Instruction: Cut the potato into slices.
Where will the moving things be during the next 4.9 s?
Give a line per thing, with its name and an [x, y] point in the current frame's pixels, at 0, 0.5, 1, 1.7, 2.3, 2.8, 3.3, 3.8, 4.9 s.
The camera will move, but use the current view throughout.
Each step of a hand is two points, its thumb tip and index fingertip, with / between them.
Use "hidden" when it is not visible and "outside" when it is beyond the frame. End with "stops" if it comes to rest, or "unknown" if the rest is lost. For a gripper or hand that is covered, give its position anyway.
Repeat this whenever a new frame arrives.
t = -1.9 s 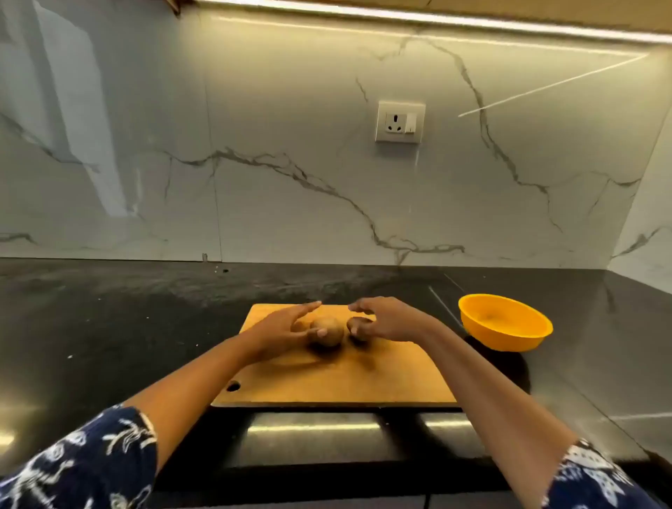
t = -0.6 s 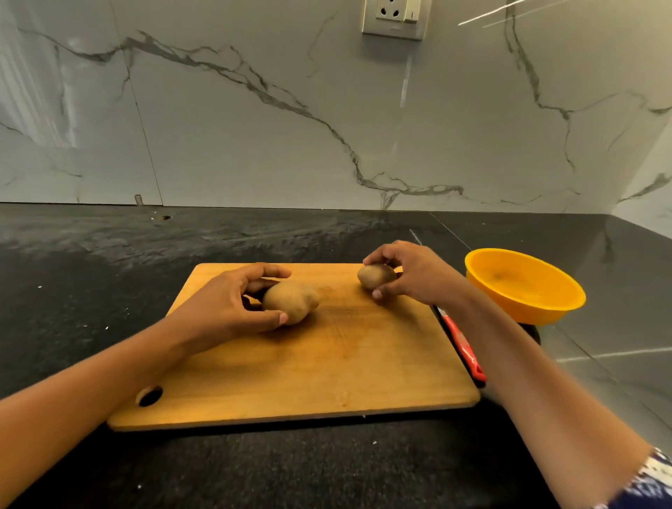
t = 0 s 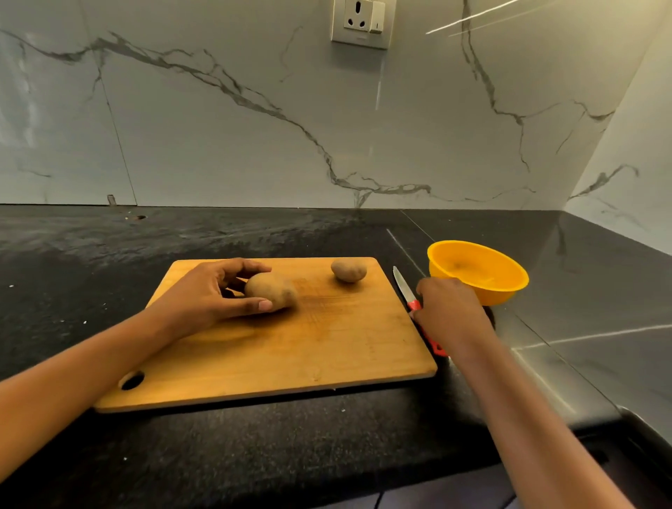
red-handled knife: [414, 304] [413, 265] [325, 284] [311, 299] [307, 298] [297, 287] [287, 289] [314, 329] [291, 288]
left hand: [271, 305]/[275, 266] [266, 308]/[272, 268] [263, 306]/[264, 261] [260, 297]/[262, 262] [255, 298]/[260, 263] [258, 297]/[261, 263] [256, 296]/[259, 264] stops
right hand: [410, 302]/[416, 292] [411, 268]/[415, 268] [322, 283]/[323, 297] [306, 299]/[308, 307] [298, 297]/[300, 305] [297, 288]/[299, 298] [291, 299]/[289, 306] [311, 329]/[313, 335] [294, 292]/[292, 302]

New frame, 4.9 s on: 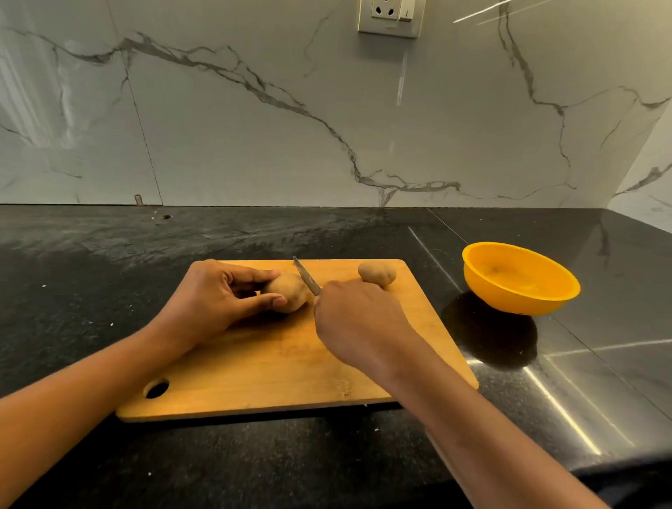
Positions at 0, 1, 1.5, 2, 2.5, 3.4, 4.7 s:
red-handled knife: [319, 294] [331, 327] [337, 343] [330, 307] [316, 301] [302, 292] [335, 300]
right hand: [322, 298]/[320, 308] [311, 313]/[311, 319] [335, 351]/[336, 351] [325, 303]/[329, 310] [316, 303]/[314, 309] [306, 305]/[304, 310] [329, 305]/[333, 316]

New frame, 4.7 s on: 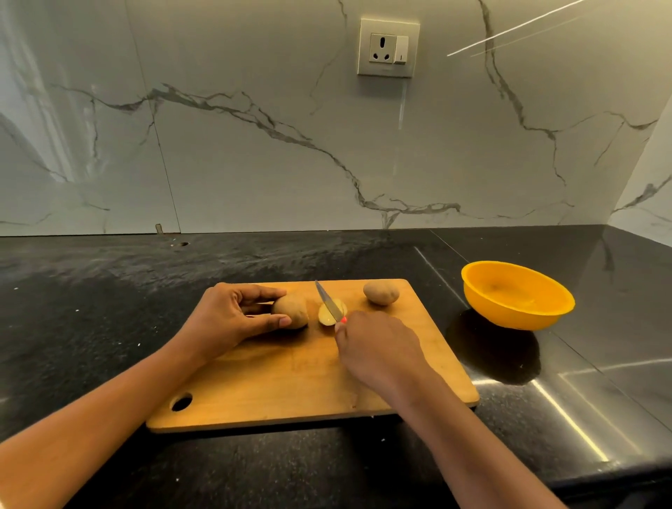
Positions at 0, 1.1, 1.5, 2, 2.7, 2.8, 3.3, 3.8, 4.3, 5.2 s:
red-handled knife: [342, 319] [320, 326] [319, 323] [306, 312] [340, 357] [333, 351] [344, 327] [317, 325] [307, 316] [297, 312]
right hand: [336, 323]/[341, 334] [319, 332]/[320, 326] [318, 330]/[317, 327] [308, 327]/[306, 329] [340, 365]/[339, 366] [333, 355]/[333, 361] [340, 326]/[340, 338] [310, 327]/[317, 328] [308, 328]/[306, 330] [297, 323]/[296, 326]

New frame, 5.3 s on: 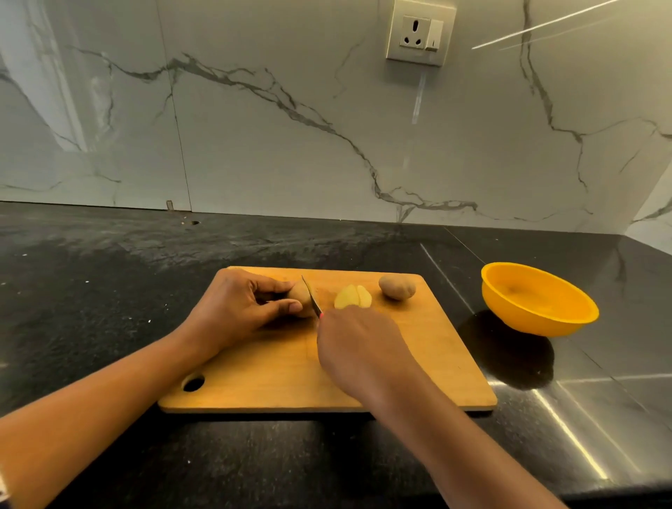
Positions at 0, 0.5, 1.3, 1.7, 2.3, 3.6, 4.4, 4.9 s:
large brown potato: [301, 298] [298, 295] [298, 299] [294, 297] [283, 301] [290, 306] [295, 307] [295, 295]
red-handled knife: [320, 313] [329, 313] [344, 313] [360, 276] [370, 282] [374, 283] [368, 290] [351, 302]
left hand: [299, 308]/[297, 279] [298, 306]/[295, 280] [296, 309]/[299, 279] [300, 316]/[300, 270] [274, 321]/[326, 285] [291, 300]/[303, 280] [294, 320]/[301, 282] [297, 311]/[294, 276]
right hand: [321, 321]/[316, 328] [309, 315]/[310, 320] [335, 314]/[340, 316] [353, 278]/[354, 284] [367, 282]/[367, 290] [371, 281]/[371, 285] [362, 288]/[362, 295] [347, 300]/[348, 307]

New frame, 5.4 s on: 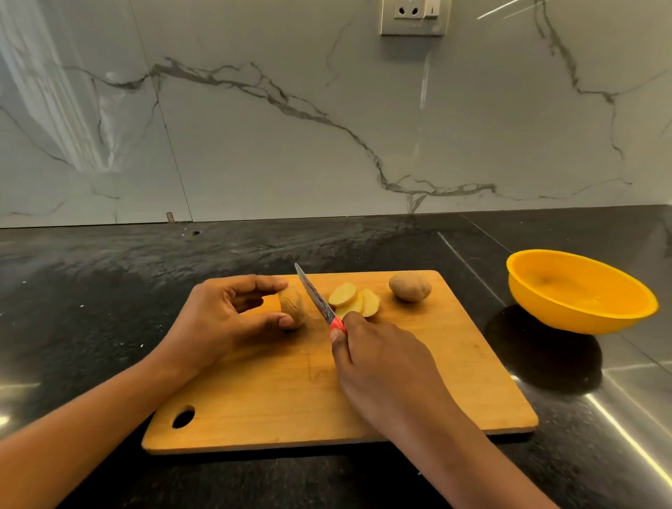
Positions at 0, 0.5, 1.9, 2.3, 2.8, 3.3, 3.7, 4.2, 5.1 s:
red-handled knife: [335, 322] [321, 313] [313, 330] [350, 321] [326, 320] [313, 304] [317, 311] [313, 316] [349, 338]
right hand: [325, 318]/[327, 321] [313, 323]/[319, 326] [312, 347]/[313, 348] [339, 319]/[349, 337] [319, 320]/[324, 332] [307, 317]/[314, 320] [306, 315]/[319, 326] [310, 325]/[313, 331] [336, 337]/[348, 360]

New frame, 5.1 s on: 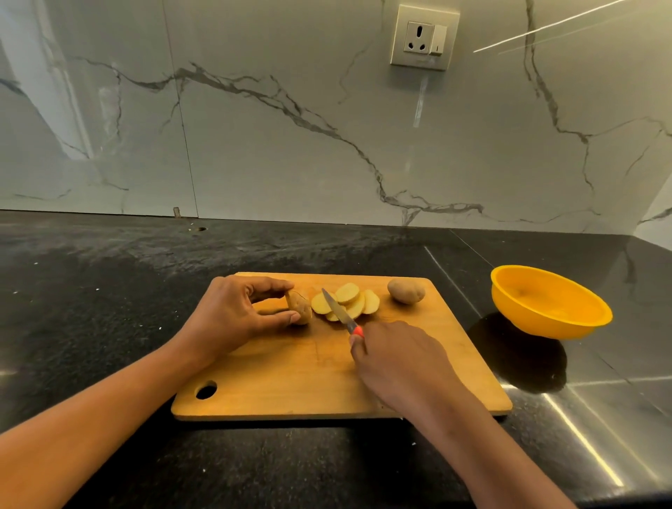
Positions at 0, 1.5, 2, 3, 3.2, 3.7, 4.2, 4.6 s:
red-handled knife: [356, 330] [309, 307] [334, 352] [315, 315] [310, 308] [301, 303] [299, 300] [293, 300]
right hand: [345, 328]/[353, 349] [306, 323]/[306, 322] [332, 363]/[332, 359] [308, 322]/[312, 322] [307, 323]/[307, 320] [301, 322]/[300, 319] [297, 320]/[299, 318] [296, 319]/[296, 317]

